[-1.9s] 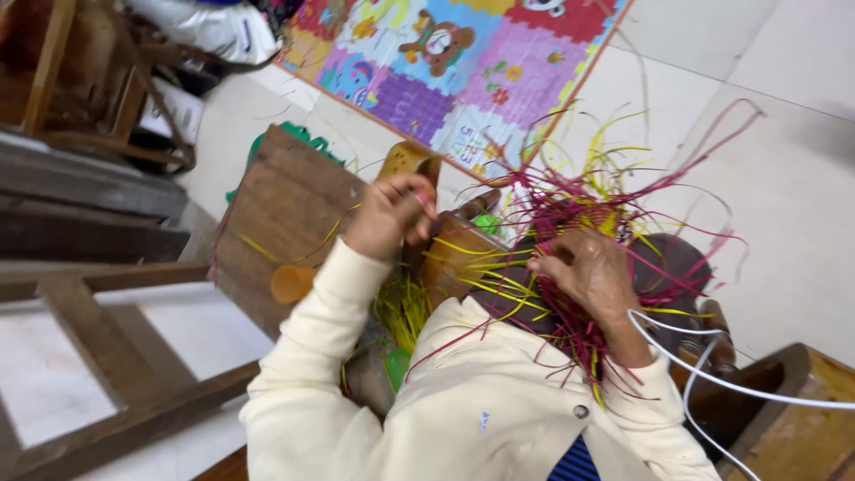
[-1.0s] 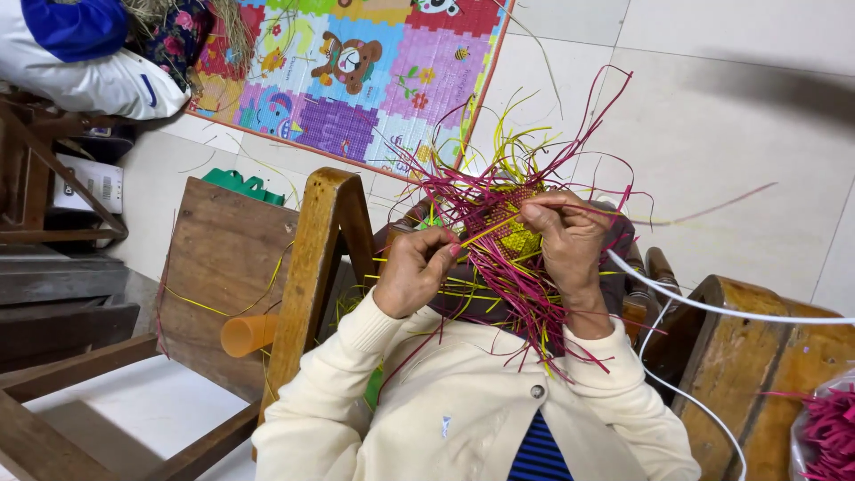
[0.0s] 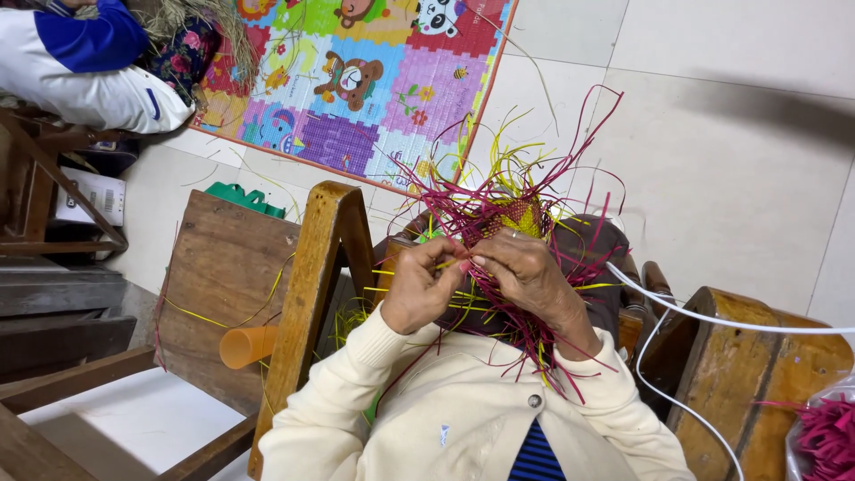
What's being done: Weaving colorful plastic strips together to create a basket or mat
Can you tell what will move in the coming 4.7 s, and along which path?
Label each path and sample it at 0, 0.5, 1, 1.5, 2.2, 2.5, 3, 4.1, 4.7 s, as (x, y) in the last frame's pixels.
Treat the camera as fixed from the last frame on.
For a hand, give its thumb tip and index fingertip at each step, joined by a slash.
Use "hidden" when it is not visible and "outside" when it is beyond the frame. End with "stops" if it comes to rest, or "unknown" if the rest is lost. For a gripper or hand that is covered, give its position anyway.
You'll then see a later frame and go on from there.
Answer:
yellow and magenta plastic strip: (484, 261) (477, 254) (412, 248) hidden hidden hidden hidden hidden hidden
left hand: (464, 261)/(469, 256) (462, 246)/(467, 246) (263, 257)/(281, 261) (471, 269)/(482, 258) (465, 240)/(466, 236) (461, 240)/(462, 238) (477, 236)/(480, 235) stops
right hand: (473, 255)/(463, 256) (479, 256)/(469, 259) (492, 238)/(481, 241) (509, 226)/(500, 223) (505, 231)/(496, 228) (498, 232)/(490, 232) (493, 231)/(486, 228) (505, 222)/(503, 222) (498, 235)/(481, 221)

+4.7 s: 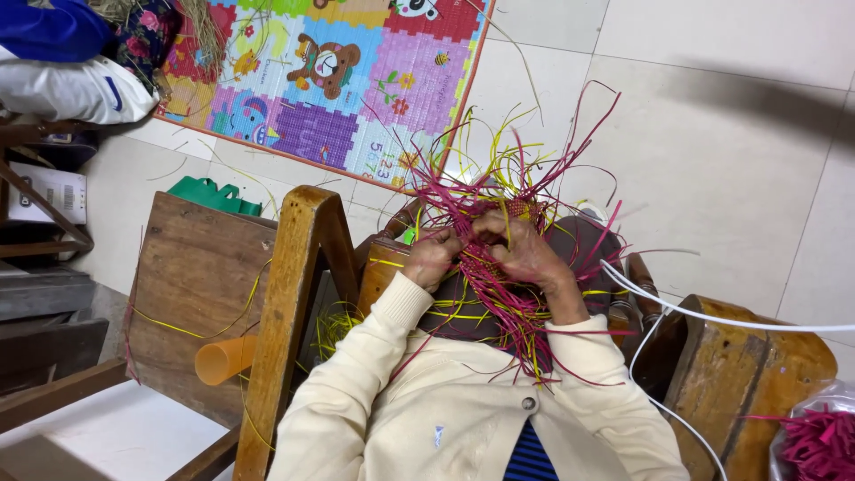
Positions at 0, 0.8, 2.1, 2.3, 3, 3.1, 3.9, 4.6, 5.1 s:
right hand: (487, 246)/(470, 231) (477, 234)/(476, 226) (478, 232)/(473, 231) (479, 234)/(473, 233) (481, 229)/(478, 225) (482, 231)/(494, 225) (497, 249)/(503, 252) (482, 255)/(486, 240) (488, 261)/(505, 254)

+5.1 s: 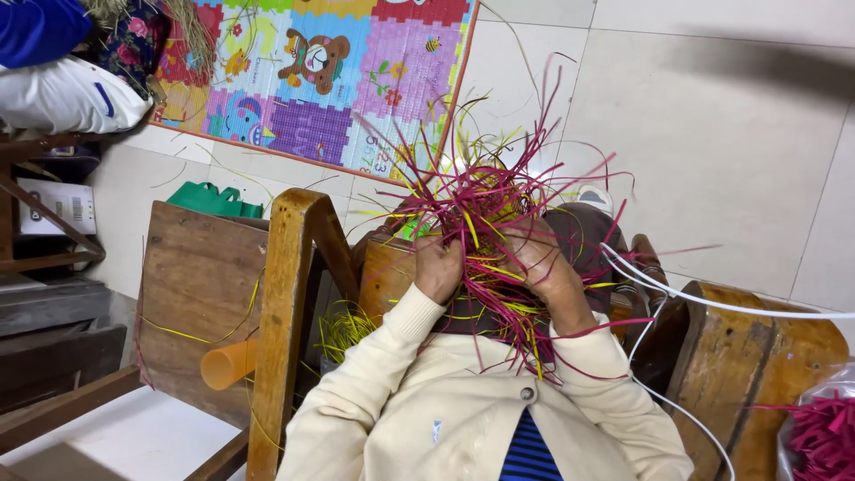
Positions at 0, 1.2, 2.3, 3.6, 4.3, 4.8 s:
left hand: (459, 245)/(464, 253) (466, 239)/(471, 243) (445, 257)/(453, 255) (448, 252)/(452, 254) (452, 243)/(452, 247) (469, 250)/(460, 249)
right hand: (482, 258)/(499, 250) (480, 244)/(468, 246) (457, 249)/(447, 242) (460, 248)/(456, 257) (457, 247)/(452, 251) (451, 263)/(465, 261)

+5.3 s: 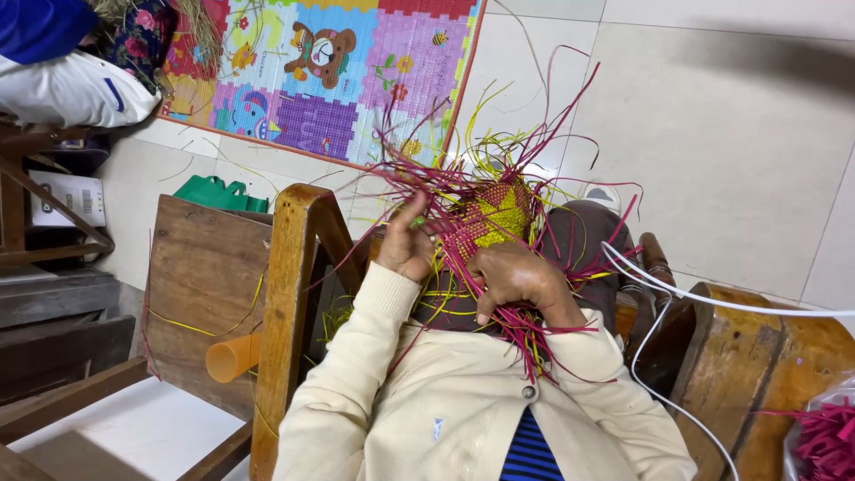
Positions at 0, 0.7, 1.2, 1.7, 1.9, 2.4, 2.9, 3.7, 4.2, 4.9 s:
left hand: (420, 186)/(434, 203) (472, 223)/(469, 221) (470, 230)/(466, 219) (468, 245)/(464, 236) (465, 251)/(469, 244) (459, 247)/(461, 228) (454, 246)/(452, 226) (437, 236)/(440, 241) (443, 249)/(452, 238) (439, 239)/(445, 244)
right hand: (479, 324)/(490, 288) (487, 236)/(490, 232) (473, 229)/(468, 231) (472, 232)/(467, 232) (467, 242)/(461, 236) (483, 246)/(481, 226) (424, 280)/(421, 280) (466, 235)/(457, 236) (470, 237)/(456, 231) (473, 246)/(456, 229)

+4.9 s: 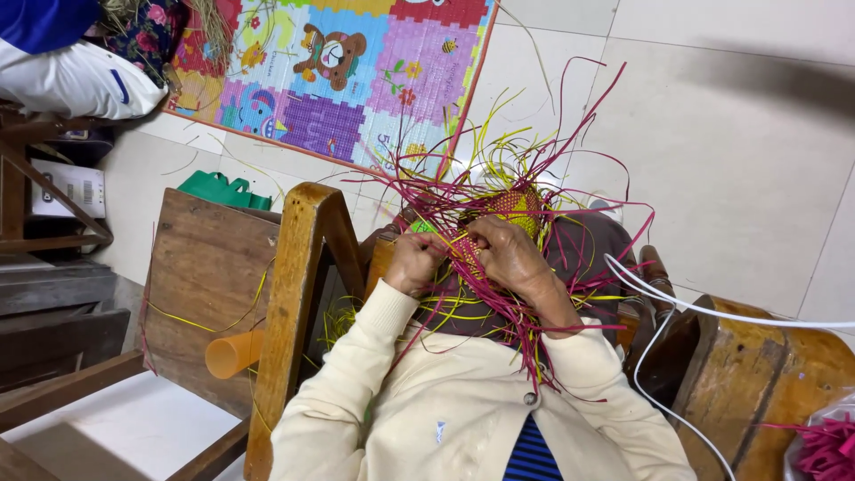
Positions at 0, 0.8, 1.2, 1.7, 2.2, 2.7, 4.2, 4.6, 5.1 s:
left hand: (447, 242)/(453, 248) (452, 250)/(457, 249) (452, 252)/(460, 250) (454, 249)/(456, 244) (465, 249)/(465, 251) (458, 242)/(461, 246) (470, 241)/(472, 247) (465, 240)/(472, 247) (470, 249)/(473, 245)
right hand: (483, 250)/(467, 232) (457, 250)/(455, 238) (464, 260)/(469, 262) (464, 243)/(464, 236) (465, 245)/(461, 242) (468, 251)/(464, 253) (470, 264)/(470, 270) (498, 262)/(497, 271) (483, 236)/(477, 232)

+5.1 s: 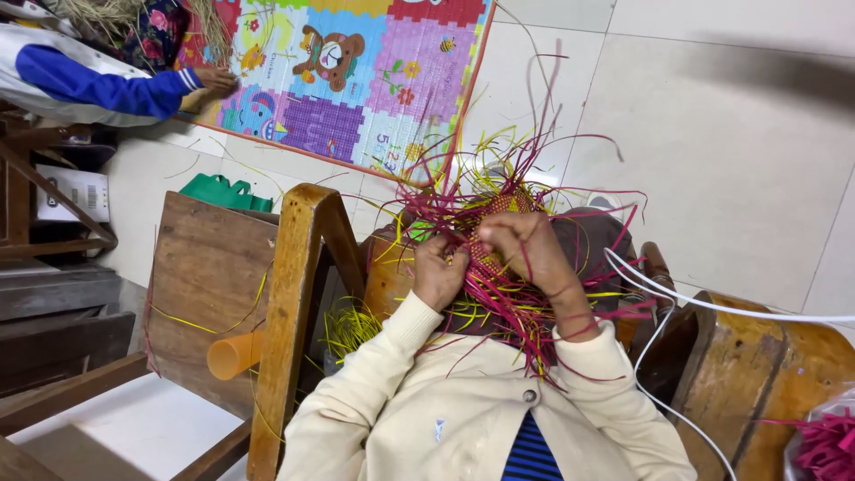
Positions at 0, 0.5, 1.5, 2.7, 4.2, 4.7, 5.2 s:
left hand: (466, 247)/(470, 243) (458, 246)/(463, 252) (470, 246)/(473, 251) (468, 236)/(470, 236) (459, 259)/(466, 257) (487, 228)/(480, 219) (464, 245)/(464, 244)
right hand: (478, 234)/(472, 230) (463, 245)/(467, 254) (473, 238)/(477, 247) (476, 257)/(470, 267) (470, 249)/(465, 241) (411, 270)/(409, 269) (471, 256)/(460, 240)

